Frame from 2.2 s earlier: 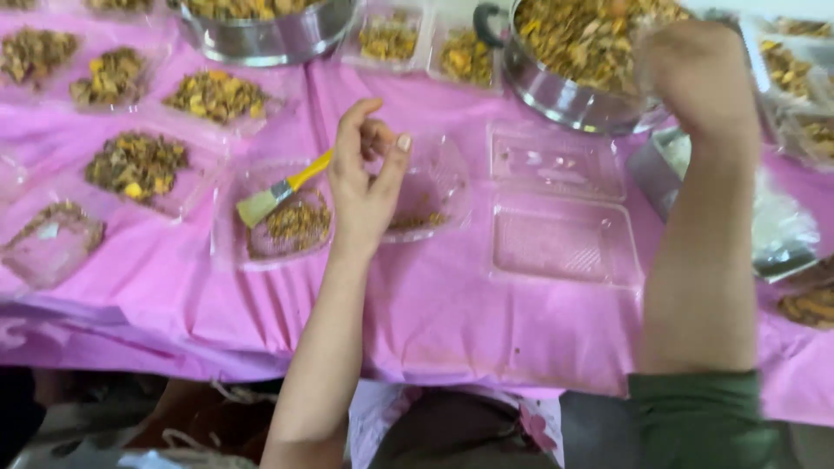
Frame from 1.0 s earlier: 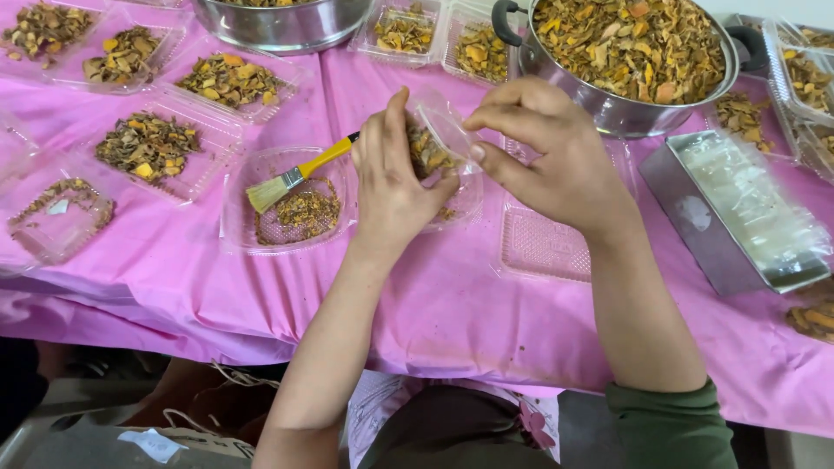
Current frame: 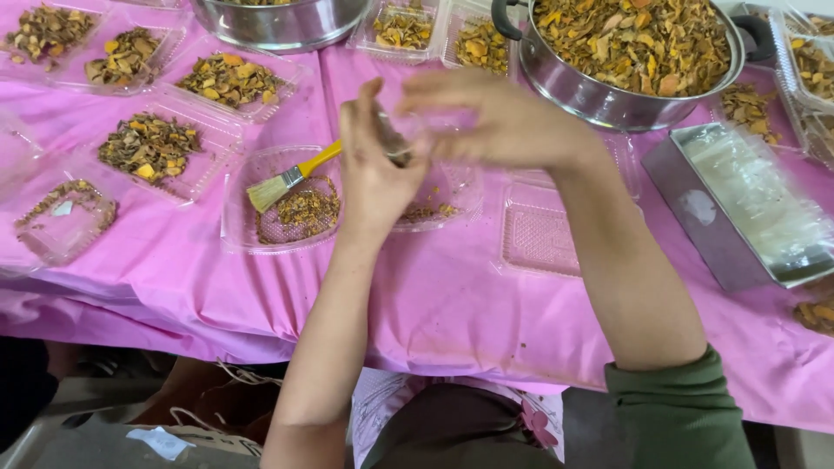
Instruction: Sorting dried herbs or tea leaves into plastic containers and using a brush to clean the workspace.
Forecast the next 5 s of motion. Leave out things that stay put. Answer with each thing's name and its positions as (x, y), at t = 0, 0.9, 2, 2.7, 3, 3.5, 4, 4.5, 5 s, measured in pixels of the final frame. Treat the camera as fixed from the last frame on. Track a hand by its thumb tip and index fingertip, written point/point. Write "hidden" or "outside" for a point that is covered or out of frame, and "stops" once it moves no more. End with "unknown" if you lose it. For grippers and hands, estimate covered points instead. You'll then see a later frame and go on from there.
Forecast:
small clear zip bag of dried herbs: (391, 137) (346, 134) (371, 129) (406, 131) (426, 115) (412, 121) (399, 133) stops
left hand: (406, 150)/(378, 86) (356, 121)/(295, 94) (393, 122)/(334, 79) (393, 163)/(391, 78) (424, 154)/(409, 72) (438, 135)/(394, 67) (424, 129)/(374, 86) (418, 129)/(373, 83) (425, 130)/(391, 92)
right hand: (421, 145)/(405, 119) (387, 211)/(369, 206) (413, 237)/(430, 232) (422, 139)/(443, 169) (412, 50)/(432, 87) (446, 62)/(426, 72) (476, 218)/(448, 233) (435, 220)/(410, 214) (460, 227)/(431, 231)

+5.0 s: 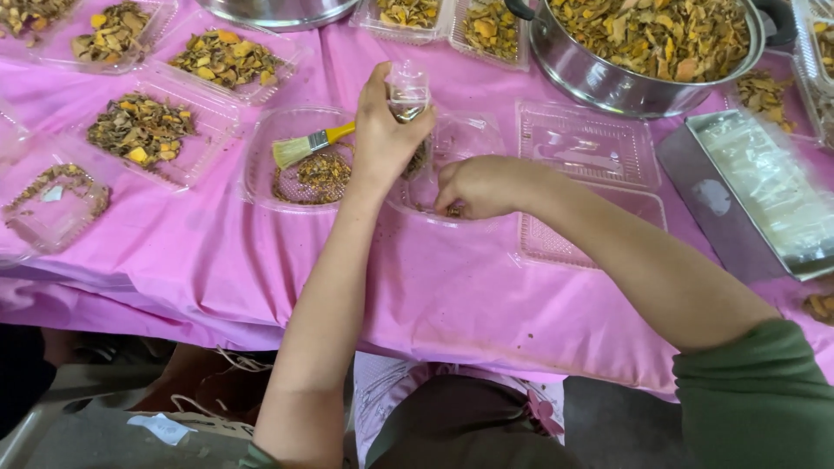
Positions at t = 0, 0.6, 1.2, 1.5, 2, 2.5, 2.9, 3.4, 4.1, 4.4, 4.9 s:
small clear zip bag of dried herbs: (410, 111) (427, 111) (438, 117) (391, 89) (405, 99) (440, 121) (406, 96) (418, 102) (439, 118) (411, 99) (416, 103)
left hand: (433, 110)/(397, 68) (449, 123)/(410, 56) (448, 130)/(422, 60) (419, 99)/(360, 36) (433, 110)/(379, 46) (452, 136)/(424, 69) (426, 111)/(382, 51) (437, 121)/(395, 53) (451, 137)/(422, 63) (441, 114)/(389, 47) (444, 115)/(394, 54)
right hand: (467, 212)/(436, 215) (482, 121)/(473, 118) (482, 62)/(450, 61) (434, 168)/(431, 170) (445, 136)/(443, 139) (467, 84)/(449, 76) (462, 198)/(441, 190) (461, 200)/(452, 211) (464, 78)/(435, 68) (460, 161)/(439, 161) (457, 204)/(449, 214)

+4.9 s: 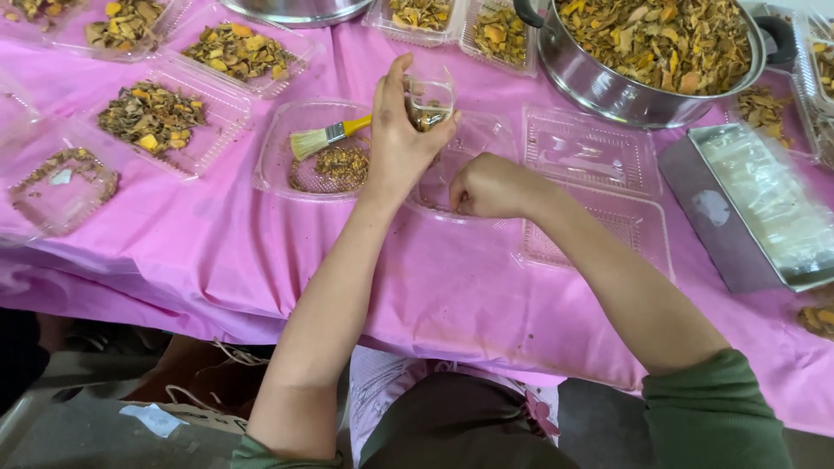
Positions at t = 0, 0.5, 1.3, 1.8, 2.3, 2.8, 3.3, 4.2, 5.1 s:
small clear zip bag of dried herbs: (429, 104) (453, 125) (513, 113) (587, 91) (512, 185) (493, 184) (623, 108) (512, 207) (515, 204)
left hand: (455, 117)/(410, 55) (468, 143)/(440, 70) (332, 176)/(315, 144) (338, 216)/(309, 171) (517, 154)/(513, 108) (511, 140)/(509, 141) (456, 97)/(470, 103) (529, 175)/(536, 168) (526, 165)/(532, 152)
right hand: (463, 205)/(455, 214) (482, 89)/(464, 87) (544, 81)/(548, 65) (627, 62)/(646, 37) (538, 145)/(538, 136) (516, 151)/(529, 138) (705, 83)/(697, 102) (530, 156)/(564, 180) (550, 168)/(541, 157)

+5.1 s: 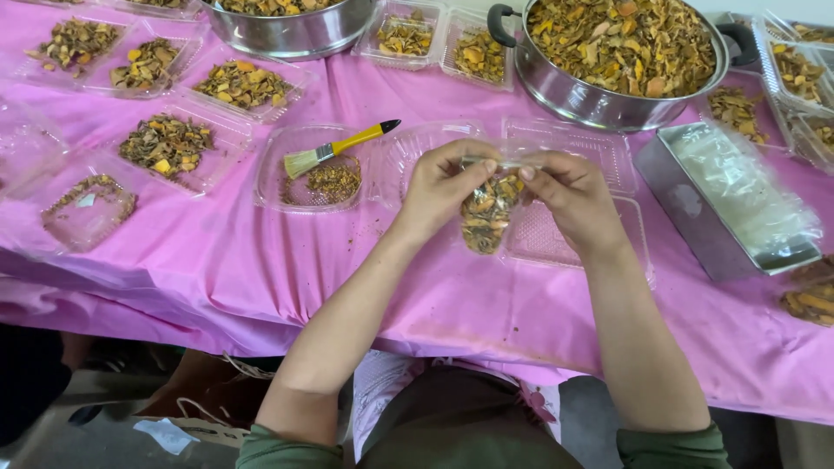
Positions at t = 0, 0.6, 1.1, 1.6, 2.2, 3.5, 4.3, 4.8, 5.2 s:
small clear zip bag of dried herbs: (491, 202) (501, 213) (520, 209) (502, 211) (488, 207) (498, 208) (536, 201) hidden hidden
left hand: (497, 164)/(502, 153) (510, 174)/(511, 173) (510, 175)/(515, 172) (508, 168)/(512, 167) (504, 166)/(502, 166) (508, 171)/(505, 171) (542, 241)/(539, 192) (364, 251)/(365, 213) (326, 278)/(323, 244)
right hand: (521, 167)/(513, 159) (518, 176)/(516, 174) (523, 175)/(527, 167) (510, 182)/(512, 175) (511, 178)/(511, 175) (506, 172)/(502, 170) (556, 171)/(559, 169) unknown

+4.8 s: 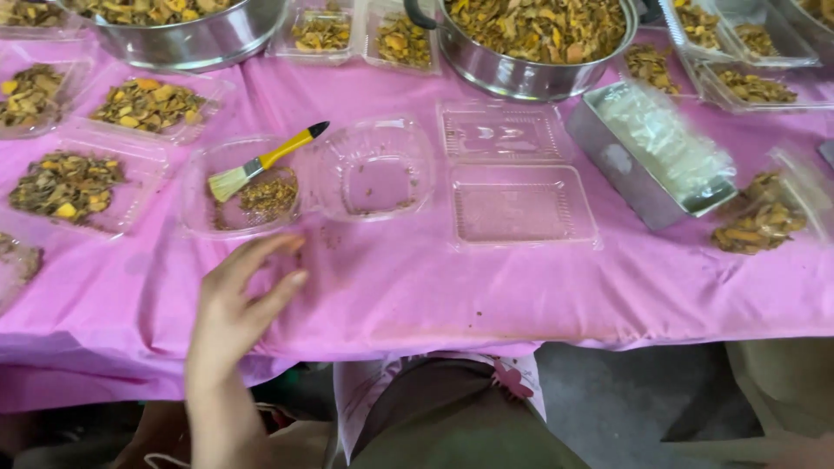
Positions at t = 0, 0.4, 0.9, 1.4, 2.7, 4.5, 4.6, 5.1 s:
rounded clear clamshell with herb crumbs: (310, 176) (310, 176) (310, 176) (315, 178) (252, 212) stops
yellow-handled brush: (266, 160) (266, 160) (266, 160) (273, 157) (203, 230) stops
empty rectangular clear clamshell: (512, 167) (512, 167) (512, 167) (512, 167) (537, 216) hidden (796, 38) (675, 125)
metal loaf tin of plastic bags: (650, 154) (650, 154) (650, 154) (650, 154) (650, 154) (629, 167) (610, 171) (573, 193)
left hand: (304, 279)/(297, 239) (270, 313)/(261, 278) (264, 317)/(253, 284) (249, 254)/(227, 217) (287, 297)/(247, 269) (624, 234)/(624, 230) (603, 240)/(598, 243) (560, 260)/(545, 264)

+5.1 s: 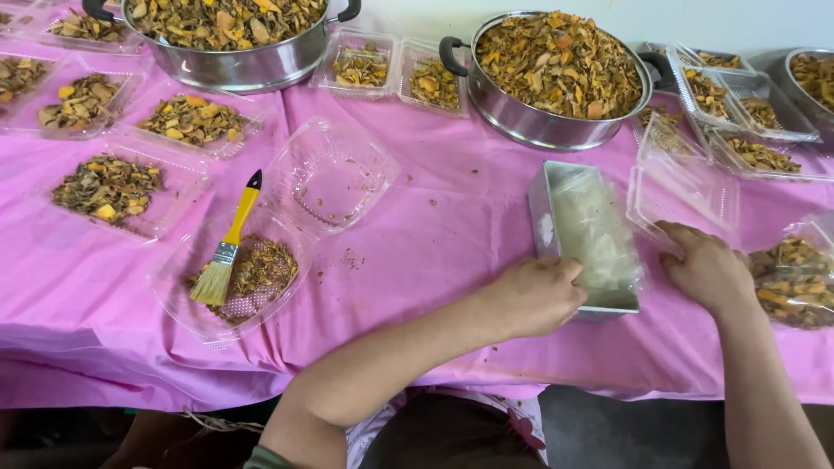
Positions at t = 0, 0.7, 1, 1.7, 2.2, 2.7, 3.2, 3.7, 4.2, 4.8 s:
rounded clear clamshell with herb crumbs: (283, 224) (283, 224) (283, 224) (283, 224) (283, 224) (283, 224) (283, 224) (277, 224) (263, 218) (254, 203)
yellow-handled brush: (231, 240) (231, 240) (231, 240) (231, 240) (231, 240) (231, 240) (231, 240) (226, 240) (219, 234) (212, 219)
empty rectangular clear clamshell: (683, 182) (676, 215) (676, 215) (676, 215) (676, 215) (661, 236) (687, 244) stops
metal loaf tin of plastic bags: (585, 237) (572, 236) (569, 238) (569, 236) (571, 234) (575, 225) (586, 230) (600, 201) stops
bunch of filled herb zip bags: (791, 278) (791, 278) (791, 277) (809, 254) (816, 254) (774, 268) stops
rectangular clear clamshell of dried herbs: (397, 73) (397, 73) (397, 73) (397, 73) (397, 73) (397, 73) (397, 73) (393, 69) (398, 78) (430, 151)
left hand: (569, 300)/(554, 303) (519, 288)/(523, 298) (524, 288)/(526, 296) (527, 292)/(529, 295) (527, 291)/(529, 295) (527, 274)/(532, 282) (566, 251)/(579, 244) (323, 247)/(333, 220) (300, 213)/(301, 207) (290, 198)/(290, 194)
right hand: (671, 255)/(659, 223) (766, 260)/(809, 281) (789, 292)/(821, 298) (810, 271)/(833, 271) (822, 279)/outside (715, 329)/(688, 305) (533, 114)/(513, 100) (427, 119)/(423, 108) (426, 115)/(422, 111) (480, 194)/(477, 200)

